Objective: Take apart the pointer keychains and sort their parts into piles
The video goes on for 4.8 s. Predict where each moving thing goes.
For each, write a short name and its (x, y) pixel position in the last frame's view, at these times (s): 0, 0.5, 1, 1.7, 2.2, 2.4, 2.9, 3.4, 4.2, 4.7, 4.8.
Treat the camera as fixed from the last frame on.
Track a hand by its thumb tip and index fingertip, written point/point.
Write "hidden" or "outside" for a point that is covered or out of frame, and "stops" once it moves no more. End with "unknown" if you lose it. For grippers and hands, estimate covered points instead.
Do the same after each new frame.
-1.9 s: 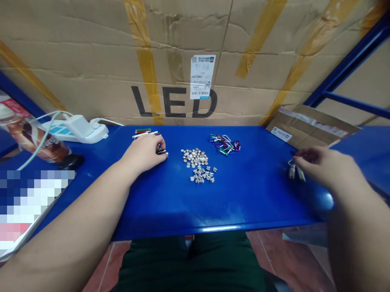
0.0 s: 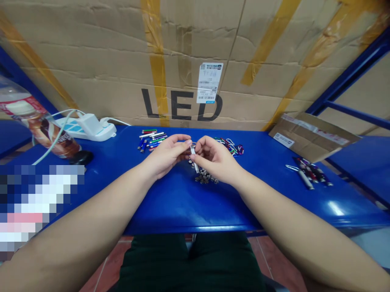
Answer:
silver pointer barrel: (195, 163) hidden hidden (188, 156) (191, 155) stops
silver carabiner clip: (193, 149) (194, 144) (201, 147) (208, 150) (209, 151) (211, 150) (209, 151) (208, 156) (207, 161) (208, 159) (209, 157)
left hand: (195, 140)/(191, 138) (197, 150)/(197, 137) (199, 157)/(199, 151) (201, 156)/(200, 159) (200, 155)/(201, 157) (200, 156)/(200, 156) (200, 153)/(200, 157) (201, 155)/(192, 167) (199, 155)/(195, 159) (201, 156)/(194, 166) (202, 156)/(194, 165)
right hand: (187, 157)/(197, 152) (195, 148)/(202, 152) (198, 155)/(201, 149) (196, 156)/(205, 151) (200, 152)/(206, 150) (201, 152)/(209, 149) (197, 155)/(203, 151) (199, 159)/(203, 159) (197, 154)/(203, 156) (204, 160)/(203, 160) (206, 158)/(204, 161)

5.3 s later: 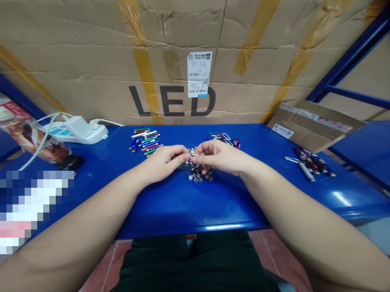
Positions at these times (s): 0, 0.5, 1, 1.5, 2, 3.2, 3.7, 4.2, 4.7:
silver pointer barrel: (183, 154) (180, 153) (181, 151) (179, 149) (158, 151) hidden hidden hidden hidden
silver carabiner clip: (199, 154) (204, 151) (208, 150) (204, 146) (212, 137) (193, 152) (193, 152) (195, 152) (206, 142)
small silver end cap: (193, 153) (196, 152) (202, 150) (197, 147) (206, 141) (187, 152) (187, 153) (186, 155) (190, 159)
left hand: (191, 155)/(189, 161) (190, 153)/(190, 154) (182, 155)/(191, 151) (184, 150)/(178, 149) (159, 153)/(160, 151) (191, 152)/(186, 152) (191, 156)/(184, 153) (190, 158)/(186, 153) (191, 160)/(189, 156)
right hand: (186, 164)/(194, 161) (200, 152)/(201, 154) (206, 152)/(205, 153) (195, 150)/(196, 146) (203, 142)/(205, 139) (187, 154)/(195, 152) (186, 159)/(196, 157) (194, 159)/(203, 157) (194, 160)/(197, 163)

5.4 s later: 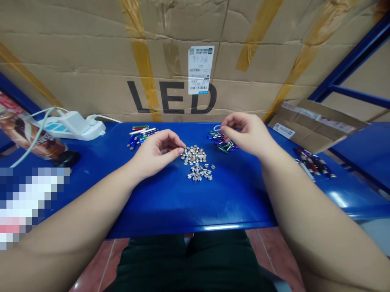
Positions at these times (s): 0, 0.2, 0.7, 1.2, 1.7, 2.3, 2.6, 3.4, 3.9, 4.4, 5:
silver carabiner clip: (218, 128) (230, 133) (225, 135) stops
small silver end cap: (184, 149) (182, 151) (180, 151) (189, 159) (213, 151) (213, 162) stops
left hand: (186, 152)/(180, 147) (183, 153)/(181, 149) (180, 152)/(180, 149) (194, 160)/(180, 149) (191, 156)/(182, 151) (191, 158)/(183, 155) (190, 159)/(183, 155) (188, 158)/(183, 155) (177, 134)/(176, 148) (141, 126)/(142, 119) (164, 156)/(162, 151)
right hand: (220, 131)/(222, 130) (236, 137)/(233, 131) (230, 137)/(231, 134) (189, 163)/(186, 162) (218, 155)/(210, 155) (221, 153)/(213, 149) (229, 136)/(229, 130) (239, 142)/(234, 138) (248, 138)/(243, 135) (236, 147)/(239, 143) (239, 142)/(244, 140)

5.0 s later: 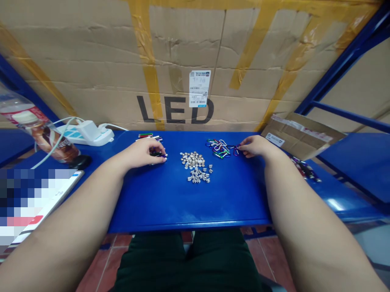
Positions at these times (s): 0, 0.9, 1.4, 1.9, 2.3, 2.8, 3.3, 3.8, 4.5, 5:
dark purple pointer barrel: (158, 154) (161, 157) (162, 153) (165, 151) (178, 159) stops
left hand: (168, 160)/(165, 156) (168, 161)/(165, 158) (166, 152)/(163, 155) (176, 146)/(177, 143) (184, 165)/(190, 154) (183, 166)/(186, 164) (183, 166)/(187, 163) (190, 167)/(191, 161) (190, 167)/(190, 162) (187, 166)/(188, 162)
right hand: (235, 149)/(240, 147) (213, 167)/(206, 167) (230, 150)/(225, 149) (240, 150)/(237, 150) (213, 175)/(212, 170) (211, 165)/(202, 166) (208, 169)/(203, 170) (192, 164)/(191, 162) (195, 163)/(192, 162) (210, 163)/(205, 164)

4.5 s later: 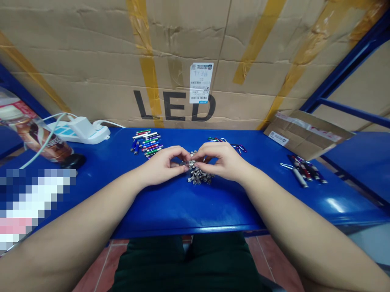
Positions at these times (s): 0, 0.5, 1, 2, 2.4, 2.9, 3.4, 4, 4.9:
right hand: (196, 164)/(193, 163) (211, 163)/(206, 164) (206, 163)/(206, 165) (191, 166)/(191, 167) (206, 157)/(203, 157) (205, 163)/(200, 164) (205, 161)/(201, 163) (204, 156)/(202, 159) (193, 162)/(191, 164)

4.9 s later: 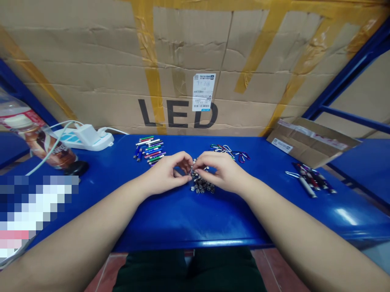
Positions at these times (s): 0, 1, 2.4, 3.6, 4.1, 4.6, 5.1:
small metal end cap: hidden (217, 184) (217, 184) (217, 184) (215, 182) (199, 166) (196, 167)
left hand: (192, 178)/(192, 168) (189, 178)/(185, 173) (191, 181)/(191, 175) (190, 175)/(188, 172) (190, 173)/(192, 167) (195, 175)/(197, 168) (195, 168)/(197, 171)
right hand: (196, 170)/(194, 173) (212, 170)/(208, 171) (199, 169)/(203, 171) (235, 160)/(230, 161) (217, 184)/(217, 185) (200, 167)/(200, 169) (199, 168)/(198, 170)

